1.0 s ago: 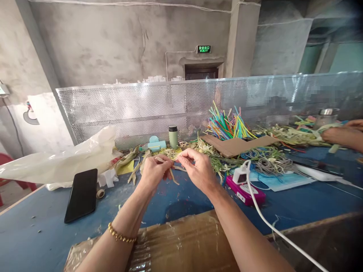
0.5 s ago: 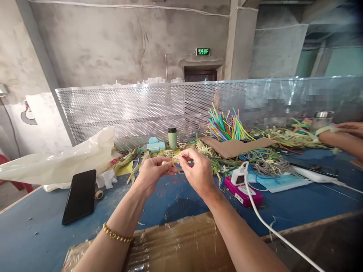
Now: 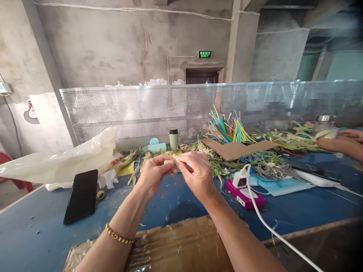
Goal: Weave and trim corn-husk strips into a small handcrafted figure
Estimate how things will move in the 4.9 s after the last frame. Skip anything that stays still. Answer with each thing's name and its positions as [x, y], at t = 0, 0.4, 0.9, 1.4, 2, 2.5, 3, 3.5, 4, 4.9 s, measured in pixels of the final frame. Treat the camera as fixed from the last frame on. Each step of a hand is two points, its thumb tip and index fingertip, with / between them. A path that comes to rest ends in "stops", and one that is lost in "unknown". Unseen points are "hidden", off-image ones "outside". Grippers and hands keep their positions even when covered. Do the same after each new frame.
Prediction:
left hand: [178, 162]/[177, 161] [174, 156]/[175, 159] [175, 157]/[173, 159] [173, 156]/[170, 157] [172, 159]/[169, 159] [175, 161]/[172, 162] [178, 162]/[175, 162] [172, 157]/[170, 159] [169, 157]/[167, 158] [180, 165]/[179, 165]
right hand: [179, 160]/[177, 163] [178, 161]/[173, 161] [177, 162]/[171, 162] [177, 161]/[171, 160] [170, 166]/[169, 171] [179, 159]/[180, 163] [179, 159]/[181, 164] [181, 160]/[178, 160] [179, 161]/[177, 165] [178, 160]/[177, 162]

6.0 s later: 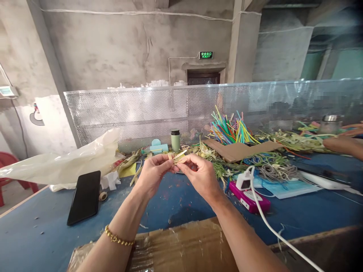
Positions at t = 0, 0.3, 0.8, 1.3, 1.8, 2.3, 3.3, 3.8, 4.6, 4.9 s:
small woven corn-husk figure: [176, 158] [176, 157] [177, 157] [177, 156] [175, 159] [174, 161] [179, 162] [181, 164] [176, 162] [175, 162]
left hand: [177, 161]/[176, 163] [178, 161]/[177, 163] [179, 160]/[178, 159] [178, 159]/[177, 158] [176, 160]/[175, 160] [178, 164]/[178, 162] [186, 167]/[183, 165] [188, 167]/[189, 167] [176, 164]/[178, 166] [179, 167]/[179, 166]
right hand: [179, 164]/[178, 168] [179, 164]/[178, 169] [182, 166]/[183, 169] [182, 167]/[181, 167] [185, 175]/[174, 163] [179, 165]/[177, 168] [182, 163]/[184, 167] [182, 163]/[188, 173] [184, 163]/[181, 163] [178, 166]/[176, 167]

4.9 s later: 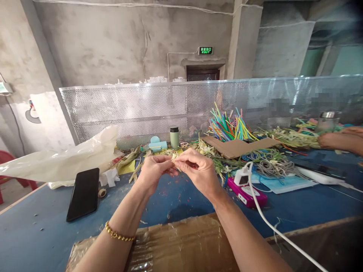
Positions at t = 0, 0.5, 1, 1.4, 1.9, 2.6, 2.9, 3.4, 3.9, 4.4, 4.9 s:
small woven corn-husk figure: [174, 159] [177, 159] [177, 162] [177, 162] [179, 168] [182, 176] [181, 174] [178, 167] [179, 167] [181, 163] [179, 166]
left hand: [178, 163]/[178, 163] [181, 162]/[180, 163] [181, 163]/[181, 166] [180, 163]/[181, 166] [182, 170]/[182, 176] [188, 173]/[186, 181] [185, 167]/[183, 175] [181, 163]/[180, 171] [181, 163]/[178, 172] [183, 168]/[181, 164] [181, 169]/[179, 168]
right hand: [177, 162]/[175, 163] [179, 159]/[180, 164] [180, 159]/[180, 161] [181, 159]/[181, 160] [182, 157]/[184, 163] [179, 161]/[182, 165] [181, 155]/[180, 163] [181, 163]/[180, 166] [183, 158]/[182, 161] [182, 157]/[182, 161] [180, 162]/[179, 165]

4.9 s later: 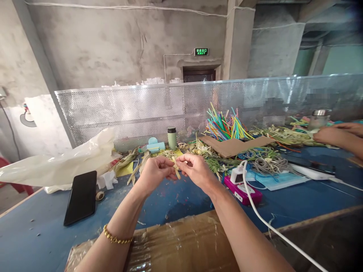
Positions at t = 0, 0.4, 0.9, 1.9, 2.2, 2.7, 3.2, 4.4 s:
right hand: [177, 162]/[176, 165] [177, 162]/[179, 165] [179, 159]/[180, 163] [178, 158]/[178, 160] [180, 154]/[182, 157] [175, 163]/[180, 169] [176, 160]/[178, 164] [176, 160]/[180, 170]

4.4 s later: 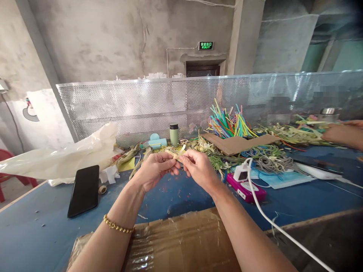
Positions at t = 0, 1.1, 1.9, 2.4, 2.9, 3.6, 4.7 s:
small woven corn-husk figure: [176, 156] [180, 170] [180, 167] [175, 161] [180, 166] [172, 152] [171, 152]
left hand: [180, 162]/[180, 163] [184, 171]/[183, 176] [187, 169]/[181, 177] [180, 157]/[177, 164] [186, 165]/[181, 169] [175, 152]/[173, 151] [177, 152]/[175, 152]

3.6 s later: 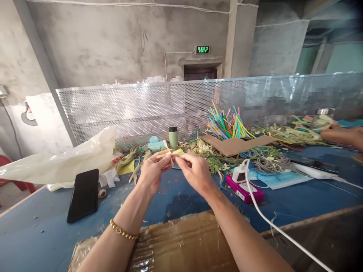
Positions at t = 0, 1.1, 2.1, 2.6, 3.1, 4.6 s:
small woven corn-husk figure: [171, 155] [170, 155] [177, 154] [175, 158] [173, 157] [175, 163]
left hand: [174, 155]/[172, 154] [175, 155]/[173, 154] [181, 158]/[181, 158] [181, 158]/[179, 161] [179, 157]/[176, 165] [182, 167]/[182, 164]
right hand: [179, 157]/[180, 166] [174, 163]/[180, 172] [181, 155]/[182, 161] [180, 156]/[183, 162] stops

